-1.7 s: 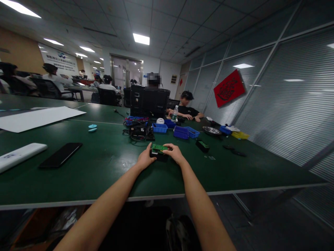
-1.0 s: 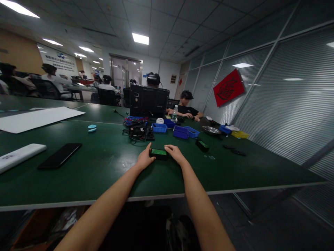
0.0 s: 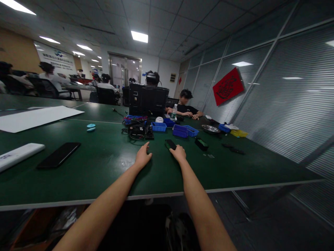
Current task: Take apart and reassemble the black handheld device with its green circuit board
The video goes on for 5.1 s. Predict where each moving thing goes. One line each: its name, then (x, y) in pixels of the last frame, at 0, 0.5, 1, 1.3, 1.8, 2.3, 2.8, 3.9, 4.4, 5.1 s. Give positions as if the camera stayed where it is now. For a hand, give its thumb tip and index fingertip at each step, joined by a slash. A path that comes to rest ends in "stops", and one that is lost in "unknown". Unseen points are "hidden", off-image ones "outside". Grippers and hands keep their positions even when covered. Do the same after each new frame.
black handheld device housing: (171, 145) (162, 146) (152, 147) (151, 147) (142, 148) (94, 142) (105, 142) (174, 145) (183, 138) (165, 145)
left hand: (151, 154)/(149, 142) (151, 154)/(150, 144) (154, 150)/(149, 142) (152, 154)/(148, 142) (141, 154)/(138, 144) (98, 145)/(85, 139) (108, 146)/(101, 142) (149, 153)/(149, 146) (150, 154)/(150, 148) (150, 153)/(151, 149)
right hand: (171, 149)/(175, 147) (160, 149)/(165, 145) (160, 148)/(157, 148) (159, 148)/(157, 151) (163, 148)/(162, 150) (163, 149)/(162, 150) (162, 149)/(161, 150) (173, 149)/(178, 146) (180, 142)/(186, 140) (161, 149)/(164, 144)

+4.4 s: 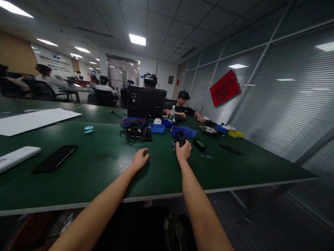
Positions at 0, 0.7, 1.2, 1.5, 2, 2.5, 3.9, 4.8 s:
black handheld device housing: (181, 139) (163, 146) (152, 153) (153, 153) (153, 154) (153, 153) (155, 155) (179, 147)
green circuit board: (174, 146) (174, 146) (174, 146) (176, 146) (169, 146) (165, 147) (155, 152) (179, 145)
left hand: (148, 155)/(148, 150) (148, 155)/(149, 150) (150, 152)/(145, 143) stops
right hand: (178, 143)/(184, 141) (160, 150)/(162, 145) (163, 147)/(162, 143) (178, 145)/(180, 147) (169, 148)/(172, 146) (166, 151)/(169, 146) (163, 146)/(161, 145) (179, 148)/(185, 148)

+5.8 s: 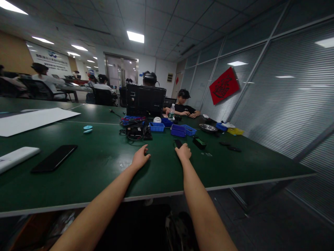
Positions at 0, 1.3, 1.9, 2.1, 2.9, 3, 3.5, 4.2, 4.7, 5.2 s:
black handheld device housing: (178, 144) (147, 147) (139, 145) (128, 144) (83, 143) (84, 143) (129, 147) (159, 147) (174, 144) (183, 139)
left hand: (149, 155)/(147, 145) (150, 150)/(144, 143) (139, 151)/(135, 144) (128, 149)/(124, 143) (87, 146)/(76, 146) (89, 146)/(78, 146) (131, 151)/(125, 149) (153, 155)/(153, 152) (148, 152)/(148, 150) (148, 152)/(148, 150)
right hand: (177, 148)/(183, 146) (155, 149)/(156, 147) (162, 149)/(161, 148) (163, 149)/(162, 148) (164, 149)/(162, 148) (164, 149)/(162, 148) (164, 148)/(162, 149) (158, 151)/(163, 143) (173, 147)/(178, 146) (182, 141)/(187, 141)

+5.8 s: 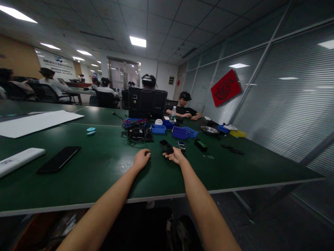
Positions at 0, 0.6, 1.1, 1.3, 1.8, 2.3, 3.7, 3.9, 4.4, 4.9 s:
black handheld device housing: (167, 147) (158, 146) (162, 148) (163, 148) (156, 152) (156, 152) (159, 155) (160, 157) (159, 156) (158, 155)
green circuit board: (182, 146) (182, 146) (182, 146) (182, 146) (182, 145) (175, 146) (168, 148) (167, 149) (168, 141) (159, 149)
left hand: (149, 154)/(150, 152) (149, 155)/(150, 151) (149, 154)/(150, 152) (149, 154)/(150, 152) (156, 159)/(155, 150) (156, 158)/(156, 152) (156, 160)/(152, 144) (156, 160)/(153, 145) (156, 161)/(153, 151) (154, 159)/(152, 150)
right hand: (170, 148)/(166, 149) (156, 152)/(155, 144) (167, 146)/(167, 146) (164, 148)/(168, 145) (178, 144)/(181, 143) (174, 148)/(180, 145) (169, 151)/(172, 148) (168, 152)/(170, 148) (172, 144)/(170, 141) (163, 153)/(162, 146)

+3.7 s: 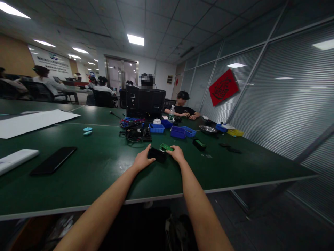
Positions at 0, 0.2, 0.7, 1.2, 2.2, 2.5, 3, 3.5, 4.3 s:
black handheld device housing: (157, 155) (159, 157) (157, 156) (156, 155) (158, 154) (168, 148) (161, 148) (167, 148) (161, 151)
green circuit board: (166, 147) (165, 148) (166, 140) (157, 148) (158, 151) (169, 146) hidden hidden hidden
left hand: (154, 159)/(151, 144) (154, 160)/(151, 145) (154, 160)/(152, 150) (152, 159)/(150, 149) (150, 156)/(147, 145) (150, 156)/(148, 147) stops
right hand: (168, 151)/(171, 147) (167, 152)/(169, 147) (171, 143)/(169, 141) (161, 152)/(160, 146) (160, 156)/(162, 150) (168, 147)/(173, 146) (160, 153)/(165, 148) (167, 151)/(171, 146) (173, 145)/(171, 145)

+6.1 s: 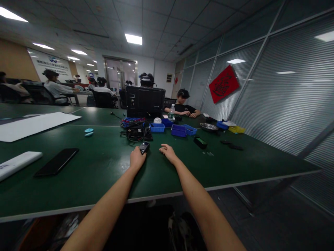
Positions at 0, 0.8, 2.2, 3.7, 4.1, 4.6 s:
black handheld device housing: (144, 148) (117, 145) (115, 145) (172, 143) (174, 141) (178, 142)
left hand: (145, 153)/(140, 149) (120, 149)/(112, 147) (118, 148)/(110, 146) (147, 153)/(147, 149) stops
right hand: (161, 150)/(160, 145) (162, 150)/(160, 147) (160, 149)/(159, 151) (169, 146)/(175, 145) (174, 140)/(178, 141) (182, 140)/(184, 145)

